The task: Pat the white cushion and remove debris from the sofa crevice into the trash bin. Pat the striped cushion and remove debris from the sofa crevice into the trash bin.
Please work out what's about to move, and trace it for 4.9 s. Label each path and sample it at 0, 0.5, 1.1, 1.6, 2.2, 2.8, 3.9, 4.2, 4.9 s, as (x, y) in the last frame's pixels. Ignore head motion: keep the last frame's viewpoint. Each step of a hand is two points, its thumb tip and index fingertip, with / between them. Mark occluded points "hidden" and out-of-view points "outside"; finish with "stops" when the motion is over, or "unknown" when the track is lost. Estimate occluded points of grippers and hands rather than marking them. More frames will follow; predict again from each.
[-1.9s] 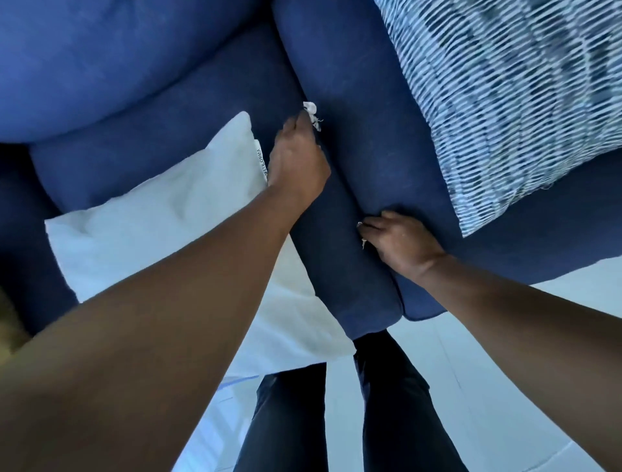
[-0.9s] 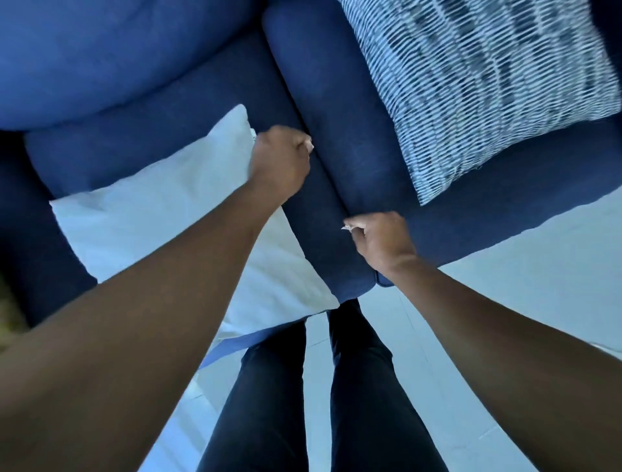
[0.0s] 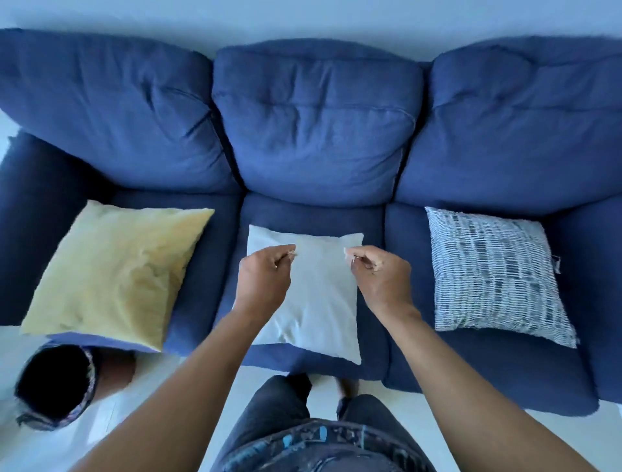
small white paper scrap: (292, 255) (163, 346) outside outside outside outside hidden hidden hidden
crumpled white paper scrap: (348, 255) (217, 305) outside outside outside outside hidden hidden hidden
left hand: (289, 253)/(291, 247) (151, 356)/(155, 342) outside outside outside outside outside outside (43, 397)/(66, 336)
right hand: (356, 260)/(347, 256) (218, 303)/(208, 309) outside outside outside outside outside outside (128, 389)/(155, 358)

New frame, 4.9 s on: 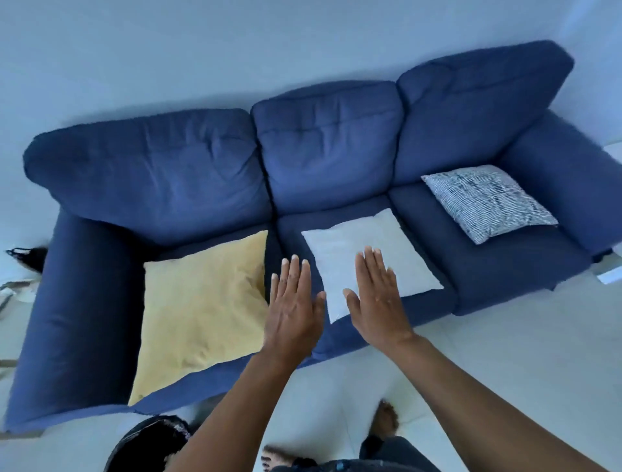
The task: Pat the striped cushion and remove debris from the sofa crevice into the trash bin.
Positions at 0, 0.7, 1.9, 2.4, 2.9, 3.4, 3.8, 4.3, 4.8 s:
small white paper wad: hidden hidden hidden (454, 169) (454, 169) (454, 169) (454, 169) (454, 169) (445, 178)
striped cushion: (486, 201) (486, 201) (486, 201) (486, 201) (486, 201) (481, 200) (505, 208) (504, 223) (504, 223)
left hand: (325, 288)/(307, 258) (479, 219)/(467, 190) (551, 165)/(530, 148) (513, 167)/(493, 157) (481, 192)/(465, 187) (475, 192)/(450, 193) (494, 197)/(485, 197) (470, 177)/(459, 174) (445, 178)/(440, 180)
right hand: (355, 289)/(368, 256) (515, 230)/(533, 204) (584, 169)/(585, 151) (549, 161)/(548, 147) (495, 185)/(491, 177) (500, 178)/(502, 181) (524, 179)/(524, 182) (516, 175)/(517, 168) (493, 183)/(493, 173)

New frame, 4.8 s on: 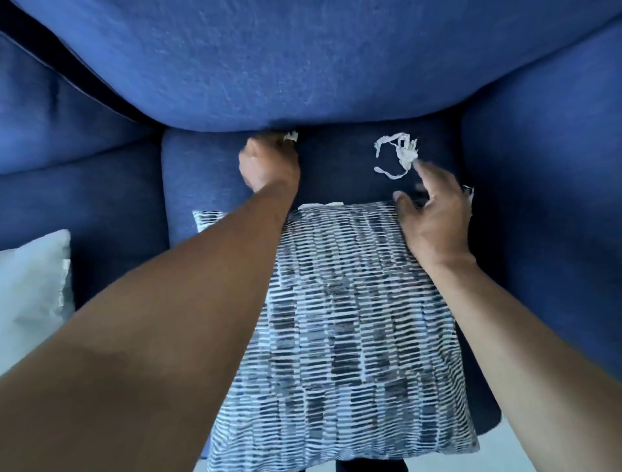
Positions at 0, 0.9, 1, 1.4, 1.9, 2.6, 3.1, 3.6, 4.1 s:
small white paper wad: (291, 137) (279, 165) (268, 175) (7, 347) hidden hidden hidden hidden outside
long twisted white paper strip: (400, 153) (372, 143) (377, 149) (302, 222) hidden hidden hidden hidden outside
left hand: (284, 141)/(280, 140) (267, 164)/(273, 156) (255, 176)/(262, 167) outside unknown
right hand: (399, 195)/(417, 161) (387, 155)/(379, 139) (394, 157)/(385, 136) (393, 226)/(358, 190) unknown

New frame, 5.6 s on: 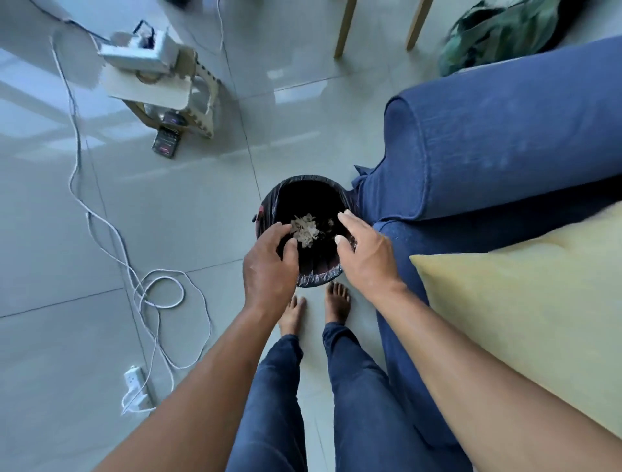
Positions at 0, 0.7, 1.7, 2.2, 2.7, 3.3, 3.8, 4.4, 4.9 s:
left hand: (294, 240)/(293, 226) outside outside outside outside outside outside outside outside
right hand: (344, 241)/(343, 217) outside outside outside outside outside outside outside outside

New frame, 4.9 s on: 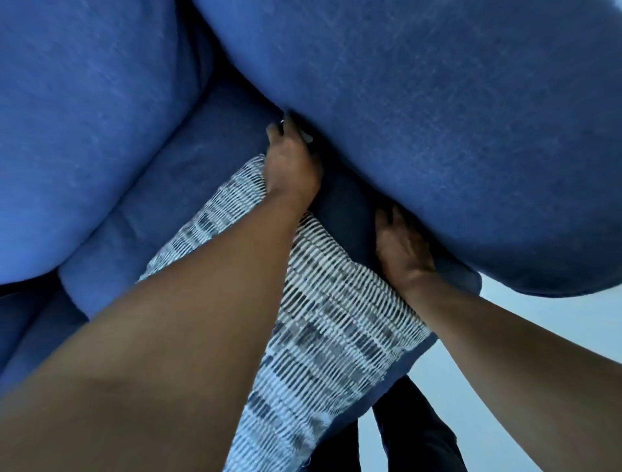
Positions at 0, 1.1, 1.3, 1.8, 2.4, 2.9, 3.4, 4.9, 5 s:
thin white paper shred: (305, 136) (283, 211) (206, 290) hidden hidden hidden hidden outside outside
small white paper shred: hidden (395, 262) (409, 313) hidden hidden hidden hidden outside outside
left hand: (312, 156)/(292, 120) (279, 215)/(282, 207) (184, 317)/(193, 292) unknown
right hand: (389, 230)/(387, 205) (413, 282)/(400, 260) (444, 335)/(417, 303) unknown

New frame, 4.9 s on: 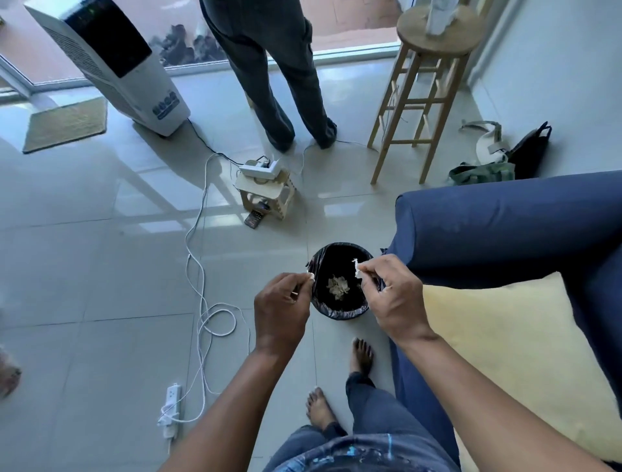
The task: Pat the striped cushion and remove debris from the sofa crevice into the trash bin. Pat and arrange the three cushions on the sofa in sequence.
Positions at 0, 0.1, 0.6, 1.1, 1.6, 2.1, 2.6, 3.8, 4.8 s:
thin white paper shred: (311, 276) (315, 263) (328, 260) (332, 264) hidden hidden hidden hidden hidden
small white paper shred: (358, 269) (361, 255) (357, 254) hidden hidden hidden hidden hidden hidden
yellow cushion: (515, 360) (515, 360) (515, 360) (515, 360) (515, 360) (515, 360) (515, 360) (515, 360) (582, 367)
left hand: (310, 280)/(311, 279) (312, 268)/(314, 268) (327, 262)/(329, 260) (329, 264)/(329, 260) (335, 246)/(338, 244) (414, 236)/(420, 233) (551, 289)/(566, 269) (587, 316)/(599, 300) (621, 305)/(614, 296)
right hand: (366, 271)/(363, 266) (368, 260)/(365, 255) (359, 254)/(359, 253) (362, 261)/(359, 258) (385, 251)/(383, 245) (480, 282)/(481, 274) outside outside outside

